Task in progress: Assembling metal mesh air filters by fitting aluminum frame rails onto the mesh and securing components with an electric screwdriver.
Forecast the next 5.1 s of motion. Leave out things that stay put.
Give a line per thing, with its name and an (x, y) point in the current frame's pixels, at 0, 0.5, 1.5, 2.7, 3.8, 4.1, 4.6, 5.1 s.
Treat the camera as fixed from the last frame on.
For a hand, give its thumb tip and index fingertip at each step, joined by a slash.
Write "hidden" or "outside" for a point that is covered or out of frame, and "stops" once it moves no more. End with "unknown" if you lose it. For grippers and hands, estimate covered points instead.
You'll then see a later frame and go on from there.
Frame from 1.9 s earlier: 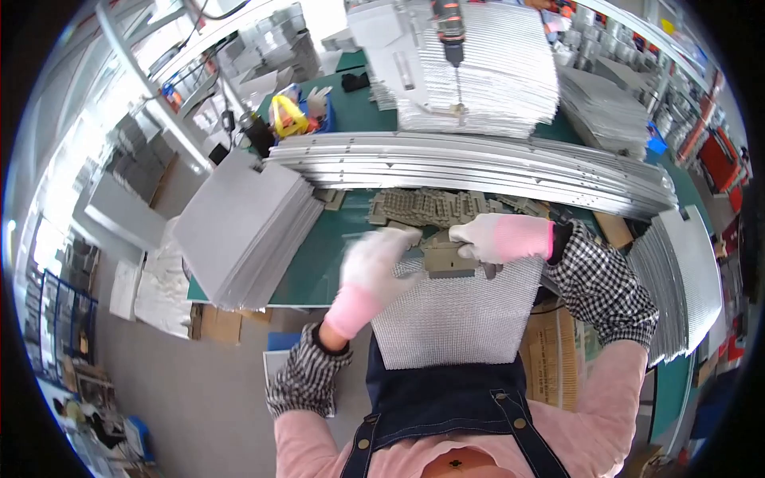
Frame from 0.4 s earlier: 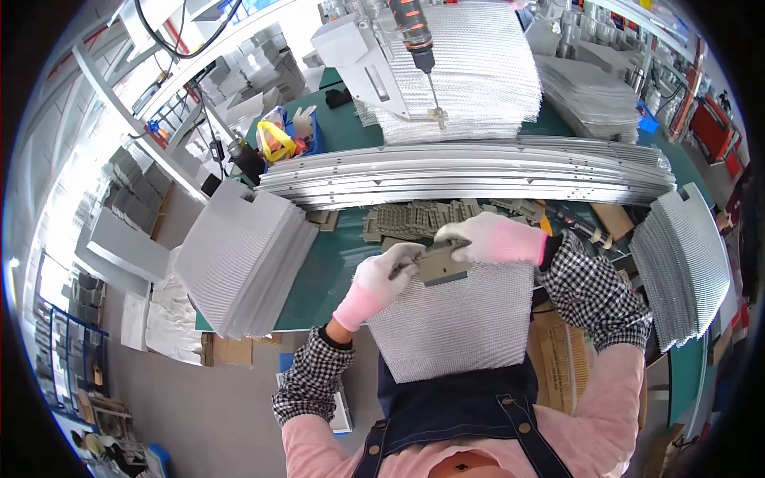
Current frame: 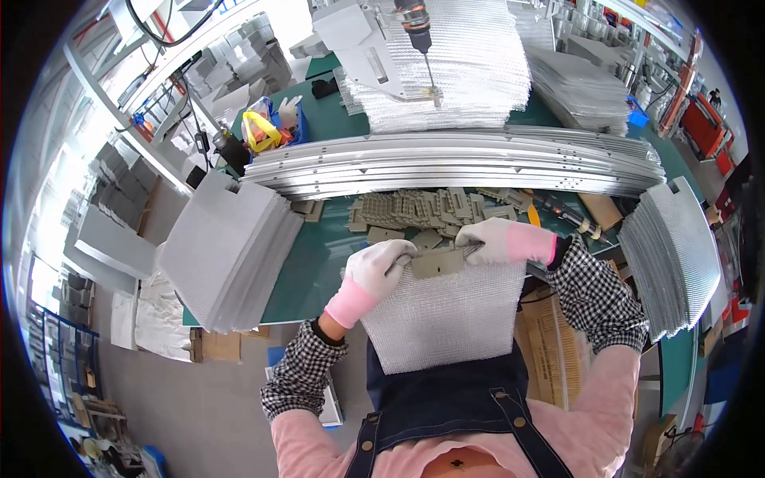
metal mesh filter panel: (442, 315) (441, 324) (441, 298) (438, 311) (434, 322) (434, 323) (438, 325) (435, 316)
olive plastic latch: (438, 263) (447, 279) (436, 244) (446, 264) (443, 285) (446, 284) (449, 287) (434, 278)
aluminum frame rail: hidden hidden hidden (344, 252) (398, 278) (402, 276) (403, 285) (419, 267)
left hand: (403, 257)/(407, 248) (438, 296)/(437, 276) (343, 246)/(360, 240) (358, 272)/(367, 266) (369, 302)/(367, 283) (364, 300)/(360, 288) (373, 301)/(368, 288) (349, 296)/(339, 280)
right hand: (468, 260)/(462, 248) (470, 274)/(470, 262) (544, 167)/(536, 155) (451, 230)/(447, 219) (433, 281)/(432, 271) (446, 277)/(442, 264) (454, 284)/(452, 273) (505, 252)/(507, 243)

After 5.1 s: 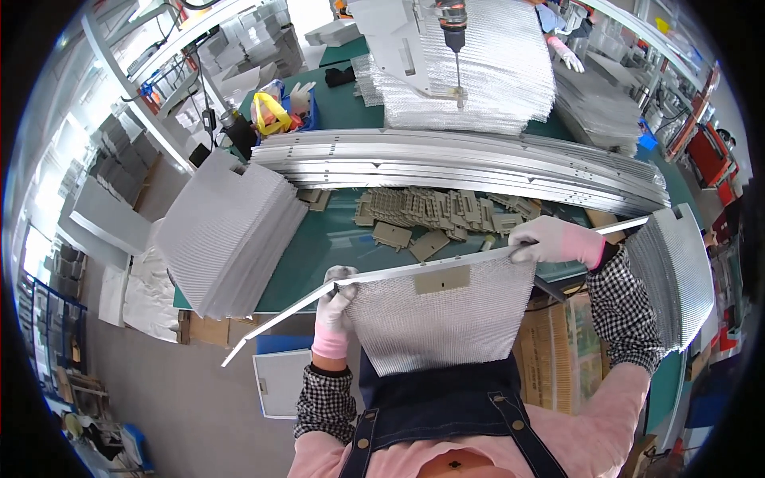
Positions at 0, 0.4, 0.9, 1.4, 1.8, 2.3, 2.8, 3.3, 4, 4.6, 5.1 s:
metal mesh filter panel: (440, 318) (438, 314) (433, 313) (439, 319) (422, 309) (435, 304) (459, 296) (460, 308) (515, 145) (428, 315) (400, 324)
olive plastic latch: (442, 280) (437, 271) (428, 270) (423, 277) (389, 282) (421, 256) (482, 233) (474, 245) (595, 27) (428, 230) (314, 351)
aluminum frame rail: (428, 266) (426, 259) (419, 258) (420, 268) (389, 264) (414, 240) (474, 217) (468, 231) outside (320, 364) (297, 350)
left hand: (353, 291)/(344, 273) (353, 281)/(342, 266) (349, 278)/(345, 260) (369, 287)/(360, 275) (334, 291)/(324, 290) (326, 265)/(328, 261) (382, 312)/(383, 311) (377, 353)/(377, 350) (387, 272)/(349, 224) (367, 293)/(376, 272) (357, 258)/(353, 245)
right hand: (515, 260)/(517, 251) (521, 258)/(525, 252) (505, 260)/(517, 247) (507, 271)/(503, 257) (481, 272)/(481, 264) (509, 296)/(505, 288) (541, 303)/(532, 297) (531, 322)/(523, 315) (627, 238)/(615, 213) (467, 247)/(460, 234) (438, 253)/(439, 244)

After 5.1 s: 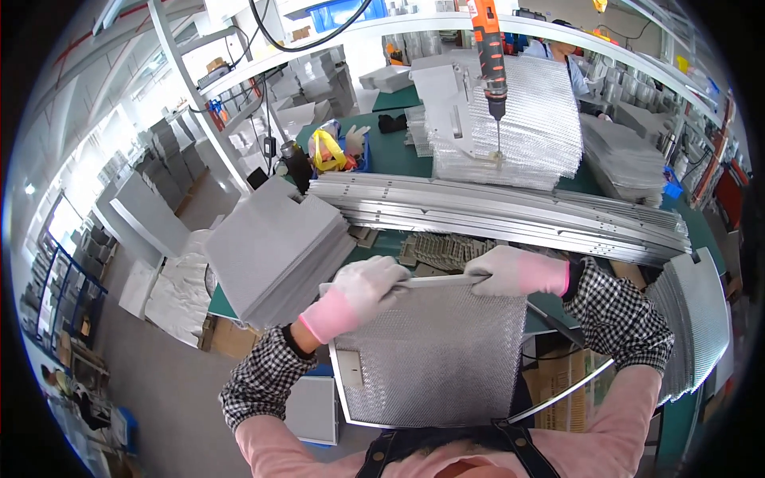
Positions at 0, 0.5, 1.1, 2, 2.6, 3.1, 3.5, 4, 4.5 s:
metal mesh filter panel: (433, 353) (437, 367) (444, 366) (434, 370) (432, 316) (468, 339) (466, 341) (486, 350) (483, 359)
olive plastic latch: (350, 367) (350, 383) (357, 377) (354, 386) (420, 360) (486, 394) (485, 396) (489, 401) (487, 404)
aluminum frame rail: (335, 364) (336, 380) (344, 377) (341, 383) (419, 366) (490, 401) (490, 402) (490, 407) (488, 410)
left hand: (402, 290)/(401, 278) (440, 309)/(437, 302) (493, 304)/(494, 288) (460, 305)/(476, 270) (352, 278)/(351, 278) (432, 266)/(444, 236) (475, 275)/(466, 260) (459, 308)/(452, 297) (459, 315)/(458, 303)
right hand: (474, 293)/(476, 286) (450, 300)/(458, 300) (511, 298)/(512, 292) (502, 314)/(514, 293) (543, 308)/(542, 305) (507, 265)/(505, 265) (490, 277)/(494, 274) (544, 306)/(547, 296) (502, 316)/(510, 307)

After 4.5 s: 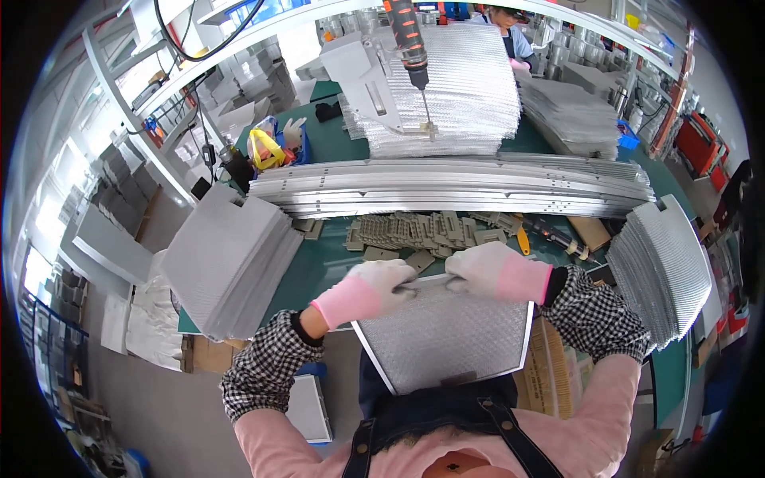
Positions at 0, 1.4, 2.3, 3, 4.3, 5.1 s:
metal mesh filter panel: (445, 335) (441, 337) (438, 339) (439, 331) (348, 250) (288, 241)
olive plastic latch: (458, 379) (444, 380) (450, 380) (451, 379) hidden (260, 260)
aluminum frame rail: (460, 385) (445, 385) (451, 384) (452, 383) (192, 224) (248, 255)
left hand: (411, 293)/(409, 280) (374, 308)/(369, 288) (369, 304)/(369, 301) (361, 292)/(364, 285) (353, 160)/(345, 156) (408, 229)/(390, 175)
right hand: (456, 288)/(463, 277) (443, 297)/(419, 285) (401, 304)/(385, 284) (398, 290)/(393, 275) (476, 250)/(479, 238) (522, 233)/(523, 237)

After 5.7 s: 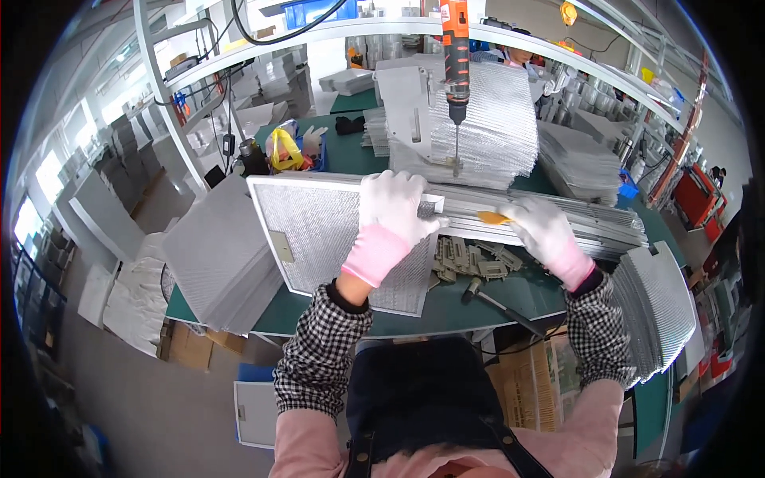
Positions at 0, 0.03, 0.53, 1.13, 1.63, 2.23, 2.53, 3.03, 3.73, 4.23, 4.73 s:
metal mesh filter panel: (335, 237) (332, 238) (333, 243) (326, 248) (319, 253) (324, 252) (325, 254) (328, 244) stops
olive plastic latch: (281, 246) (281, 246) (279, 251) (288, 256) (276, 259) (266, 261) (266, 265) (274, 254) (275, 253) (275, 251) (272, 257)
aluminum frame rail: (269, 241) (269, 241) (266, 247) (276, 247) (263, 253) (254, 258) (254, 262) (261, 249) (262, 247) (262, 246) (259, 253)
yellow plastic scraper: (497, 217) (485, 220) (455, 212) (527, 281) (524, 284) (516, 292) (516, 292) (519, 276) (521, 266) (454, 208) (442, 209)
black-handled hammer: (502, 308) (502, 308) (502, 308) (502, 308) (503, 263) (490, 126) (472, 141) (488, 238) (492, 297) stops
left hand: (443, 217)/(418, 191) (441, 219)/(414, 195) (445, 224)/(418, 204) (436, 257)/(414, 226) (442, 250)/(423, 209) (443, 232)/(421, 207) (443, 222)/(418, 205) (445, 219)/(418, 201) (440, 217)/(414, 197) (436, 214)/(417, 196) (443, 210)/(417, 195)
right hand: (525, 227)/(518, 215) (512, 221)/(504, 210) (488, 206)/(483, 198) (530, 286)/(531, 275) (484, 264)/(482, 259) (476, 158)/(467, 139) (473, 151)/(468, 132) (483, 259)/(483, 250) (527, 274)/(530, 268) (484, 202)/(469, 190) (481, 206)/(475, 192)

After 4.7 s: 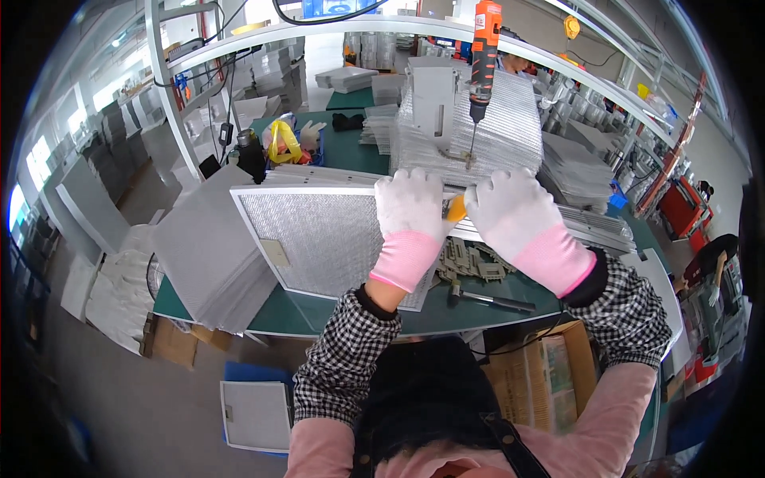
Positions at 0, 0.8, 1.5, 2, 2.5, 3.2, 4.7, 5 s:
metal mesh filter panel: (335, 243) (331, 256) (334, 246) (338, 241) (354, 249) (356, 244) stops
olive plastic latch: (275, 252) (278, 263) (314, 252) (326, 254) (310, 252) (304, 246) (298, 244) (298, 243)
aluminum frame rail: (261, 247) (266, 259) (301, 243) (312, 244) (298, 245) (292, 241) (285, 238) (285, 238)
yellow plastic scraper: (458, 208) (523, 280) stops
black corded electric screwdriver: (551, 272) (551, 272) (551, 272) (551, 272) hidden hidden (521, 83) (511, 83)
left hand: (451, 210)/(427, 194) (450, 239)/(434, 225) (435, 250)/(430, 237) (436, 247)/(429, 232) (474, 248)/(463, 230) (476, 244)/(458, 224) (482, 223)/(479, 201) (482, 225)/(477, 207)
right hand: (494, 207)/(489, 194) (521, 268)/(523, 260) (524, 314)/(522, 298) (522, 309)/(522, 304) (504, 235)/(499, 219) (491, 242)/(477, 221) (504, 65)/(486, 90) (488, 75)/(463, 80)

